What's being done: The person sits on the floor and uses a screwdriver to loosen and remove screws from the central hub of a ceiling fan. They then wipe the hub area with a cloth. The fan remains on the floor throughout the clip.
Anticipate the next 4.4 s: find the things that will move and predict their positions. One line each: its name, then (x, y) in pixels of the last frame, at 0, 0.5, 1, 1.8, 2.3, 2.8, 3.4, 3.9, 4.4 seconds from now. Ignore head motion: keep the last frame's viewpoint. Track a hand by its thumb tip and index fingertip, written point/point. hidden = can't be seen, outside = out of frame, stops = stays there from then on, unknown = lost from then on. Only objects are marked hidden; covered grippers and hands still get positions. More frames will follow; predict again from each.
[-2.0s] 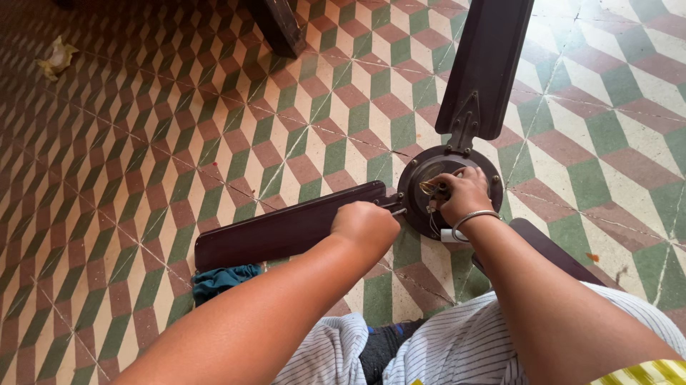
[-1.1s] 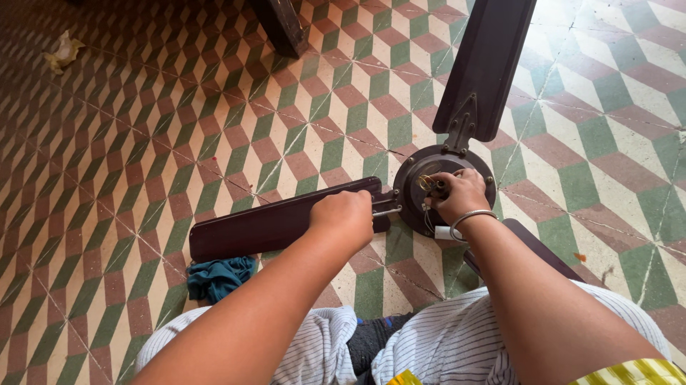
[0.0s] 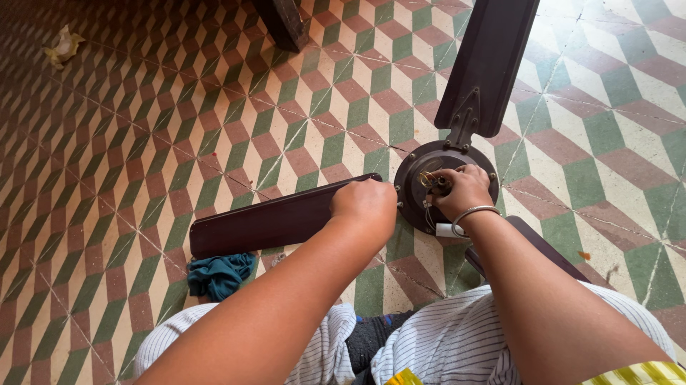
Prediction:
metal screwdriver: (399, 204) hidden hidden hidden hidden hidden hidden (372, 211) (368, 221)
left hand: (375, 214)/(379, 207) (383, 216)/(387, 212) (381, 210)/(385, 208) (385, 209)/(389, 210) (391, 217)/(394, 218) (395, 207)/(398, 208) (377, 217)/(377, 222) (359, 219)/(355, 213) (357, 231)/(347, 229)

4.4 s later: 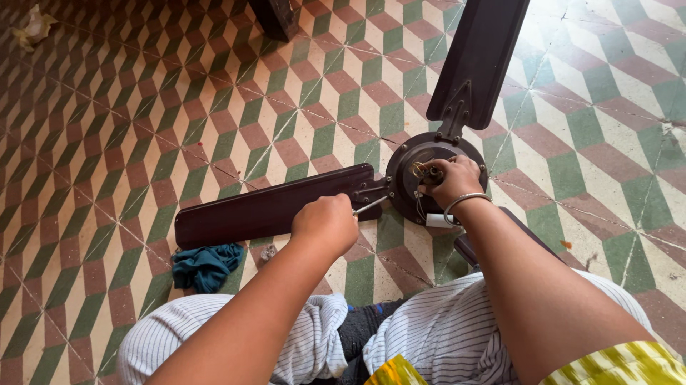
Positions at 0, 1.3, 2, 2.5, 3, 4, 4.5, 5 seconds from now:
metal screwdriver: (362, 209) (388, 193) (387, 204) (375, 200) (378, 199) (383, 193) (380, 196) (376, 200)
left hand: (352, 218)/(341, 216) (363, 204)/(365, 201) (390, 234)/(387, 223) (360, 210)/(352, 206) (353, 206)/(354, 204) (362, 200)/(362, 199) (374, 216)/(370, 221) (353, 214)/(349, 213)

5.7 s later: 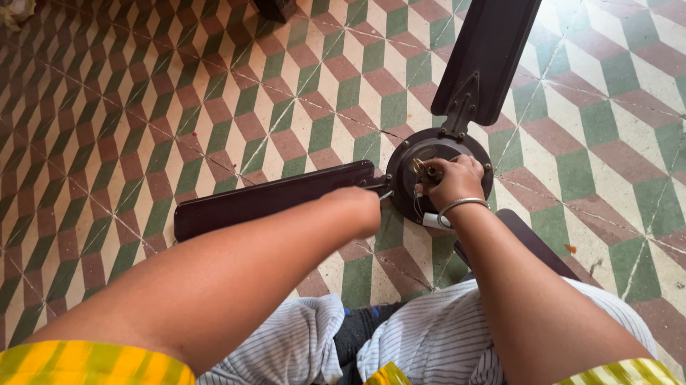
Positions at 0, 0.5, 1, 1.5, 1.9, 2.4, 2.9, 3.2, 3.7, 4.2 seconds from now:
metal screwdriver: (384, 197) (374, 205) (371, 218) (368, 205) (381, 198) (380, 199) (380, 199) (378, 201) (360, 210) (369, 204)
left hand: (360, 230)/(360, 228) (356, 251)/(362, 210) (367, 228)/(357, 226) (357, 217)/(350, 213) (356, 215)/(358, 213) (362, 217)/(365, 213) (363, 241)/(367, 237) (367, 243)/(369, 240) (335, 224)/(343, 210) (342, 219)/(345, 214)

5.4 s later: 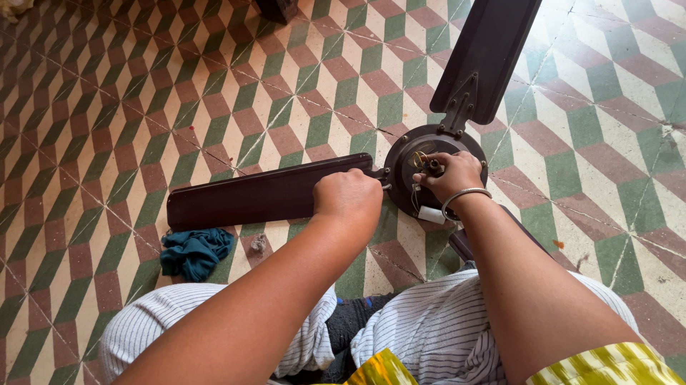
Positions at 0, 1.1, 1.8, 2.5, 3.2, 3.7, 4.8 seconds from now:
metal screwdriver: (386, 186) hidden (389, 187) (383, 192) hidden hidden (377, 173)
left hand: (360, 205)/(360, 203) (366, 206)/(367, 207) (371, 216)/(371, 218) (361, 204)/(361, 202) (367, 205)/(372, 200) (372, 217)/(376, 214) (347, 183)/(351, 181)

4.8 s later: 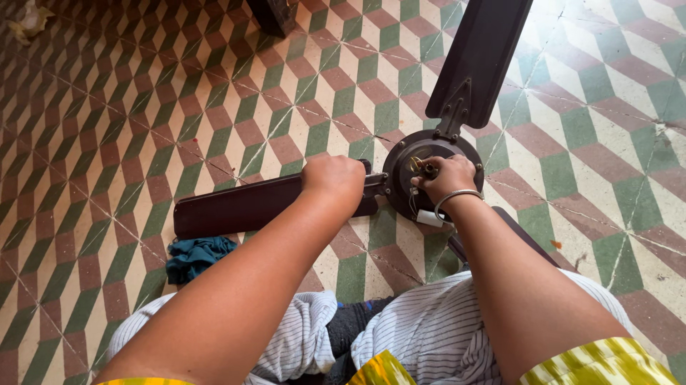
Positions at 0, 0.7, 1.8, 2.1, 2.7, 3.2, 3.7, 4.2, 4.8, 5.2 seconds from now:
metal screwdriver: (371, 176) hidden hidden hidden (366, 169) (359, 179) (369, 174) (383, 173) (349, 194) (363, 179)
left hand: (342, 187)/(346, 184) (358, 183)/(359, 177) (358, 169)/(365, 163) (361, 177)/(358, 179) (347, 168)/(340, 167) (352, 179)/(335, 195) (345, 183)/(338, 182) (350, 201)/(354, 188) (344, 202)/(330, 202) (357, 186)/(343, 181)

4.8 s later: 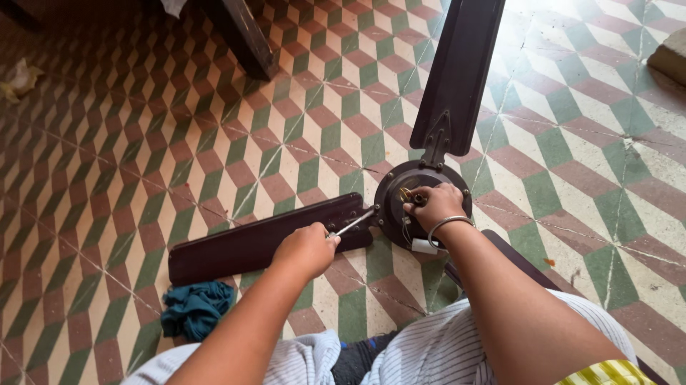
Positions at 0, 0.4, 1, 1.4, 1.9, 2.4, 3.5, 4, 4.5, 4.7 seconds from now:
metal screwdriver: (343, 230) (355, 215) (379, 207) (378, 202) (383, 203) (381, 204) (384, 206) (367, 214) (349, 222) (359, 217)
left hand: (338, 238)/(325, 238) (350, 222)/(336, 218) (358, 203)/(355, 197) (355, 187)/(355, 183) (363, 192)/(361, 184) (360, 200)/(359, 197) (356, 214)/(361, 218) (400, 217)/(403, 216) (344, 234)/(336, 219) (360, 226)/(341, 215)
right hand: (405, 207)/(413, 195) (410, 207)/(418, 195) (412, 212)/(419, 201) (411, 215)/(418, 203) (413, 215)/(417, 204) (414, 218)/(418, 206) (414, 216)/(418, 204) (412, 213)/(416, 202) stops

